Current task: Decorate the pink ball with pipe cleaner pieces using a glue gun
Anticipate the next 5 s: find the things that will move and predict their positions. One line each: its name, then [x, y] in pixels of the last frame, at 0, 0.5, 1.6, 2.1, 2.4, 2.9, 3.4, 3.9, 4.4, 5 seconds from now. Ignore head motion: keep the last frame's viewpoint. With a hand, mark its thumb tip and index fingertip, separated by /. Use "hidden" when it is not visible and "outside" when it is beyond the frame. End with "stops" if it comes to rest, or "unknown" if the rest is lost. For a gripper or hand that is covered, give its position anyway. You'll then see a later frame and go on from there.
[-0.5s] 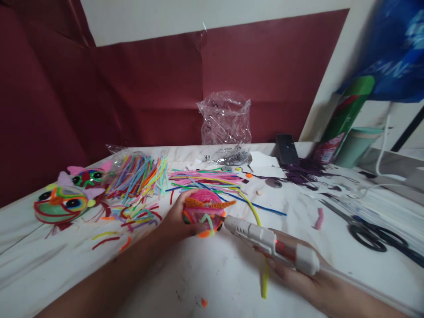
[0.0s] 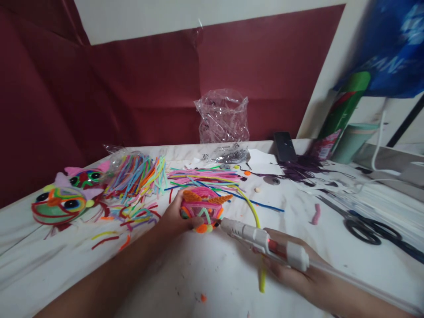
white hot glue gun: [267, 244] hidden [262, 244] [263, 245] [272, 245] [308, 225] [307, 243] [320, 243] stops

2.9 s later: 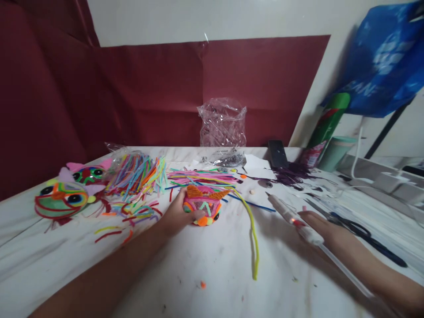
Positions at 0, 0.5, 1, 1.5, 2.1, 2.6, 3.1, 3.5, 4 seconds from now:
white hot glue gun: [296, 223] [295, 236] [304, 236] stops
left hand: [205, 212]/[196, 189] [204, 211]/[197, 189] [204, 213]/[197, 190] [205, 213]/[198, 190] [205, 213]/[198, 190] [207, 206]/[197, 191] [204, 202]/[195, 188] [203, 203]/[195, 187] [202, 207]/[195, 186]
right hand: [304, 234]/[292, 229] [294, 235]/[284, 231] [214, 219]/[217, 221] [216, 216]/[216, 220] [216, 220]/[214, 221] [217, 223]/[215, 226] [226, 215]/[218, 216] [218, 220]/[207, 215] [225, 215]/[208, 207]

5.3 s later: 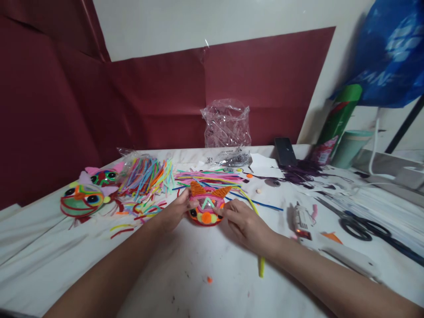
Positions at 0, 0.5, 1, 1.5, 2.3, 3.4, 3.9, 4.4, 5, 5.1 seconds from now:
left hand: [201, 202]/[202, 186] [209, 202]/[202, 188] [209, 203]/[202, 190] [217, 214]/[204, 195] [214, 209]/[204, 192] [210, 206]/[203, 191] [212, 209]/[204, 191] [211, 208]/[204, 191] [202, 199]/[200, 188] [202, 198]/[199, 188]
right hand: [227, 217]/[211, 211] [226, 219]/[211, 212] [230, 205]/[233, 213] [228, 229]/[218, 226] [228, 221]/[218, 221] [230, 216]/[222, 220] [230, 213]/[224, 217] [230, 215]/[220, 217] [234, 193]/[239, 199] [234, 193]/[238, 202]

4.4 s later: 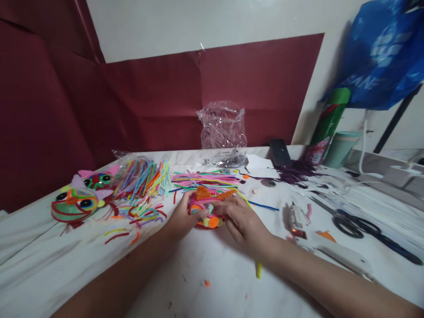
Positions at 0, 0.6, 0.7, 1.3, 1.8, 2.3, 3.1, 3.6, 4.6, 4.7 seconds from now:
left hand: [208, 210]/[201, 193] [199, 201]/[196, 191] [199, 201]/[196, 190] [206, 206]/[201, 193] [207, 211]/[201, 194] [205, 206]/[201, 192] [209, 221]/[199, 194] [208, 220]/[199, 194] [214, 226]/[201, 194] [214, 228]/[201, 193]
right hand: [227, 217]/[216, 220] [231, 194]/[235, 201] [230, 195]/[235, 203] [218, 211]/[229, 212] [221, 212]/[231, 212] [221, 205]/[230, 211] [226, 200]/[236, 210] [224, 202]/[234, 212] [226, 213]/[216, 207] [225, 214]/[216, 207]

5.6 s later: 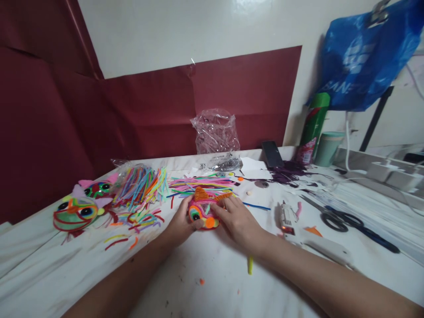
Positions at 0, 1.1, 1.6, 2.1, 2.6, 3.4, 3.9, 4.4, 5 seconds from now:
pink ball decorated as an animal head: [205, 210] [197, 210] [200, 212] stops
left hand: [205, 218]/[196, 195] [200, 211]/[189, 191] [201, 211]/[193, 195] [202, 212]/[194, 195] [203, 215]/[198, 198] [205, 215]/[199, 198] [196, 203]/[197, 200] [204, 216]/[198, 197] [209, 219]/[196, 200]
right hand: [217, 216]/[210, 209] [214, 225]/[199, 219] [208, 220]/[209, 206] [210, 216]/[210, 199] [210, 219]/[212, 202] [213, 221]/[211, 215] [213, 215]/[210, 205] [213, 213]/[211, 205] [210, 218]/[212, 209]

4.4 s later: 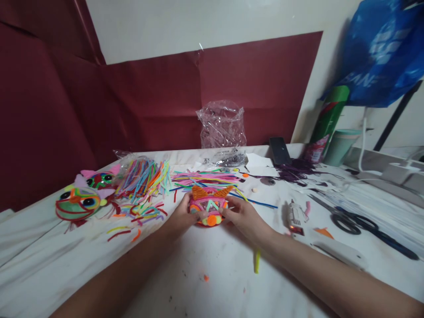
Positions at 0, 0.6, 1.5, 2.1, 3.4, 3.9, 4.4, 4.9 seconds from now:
left hand: [209, 212]/[202, 192] [215, 215]/[201, 194] [213, 216]/[202, 196] [191, 193]/[191, 193] [190, 196]/[184, 204] [190, 195]/[184, 207] [194, 198]/[193, 201] [198, 200]/[195, 201]
right hand: [218, 209]/[216, 200] [215, 214]/[217, 204] [217, 215]/[219, 207] [219, 211]/[220, 205] [219, 211]/[222, 207] [219, 210]/[222, 207] [224, 206]/[224, 208] [224, 205]/[226, 210]

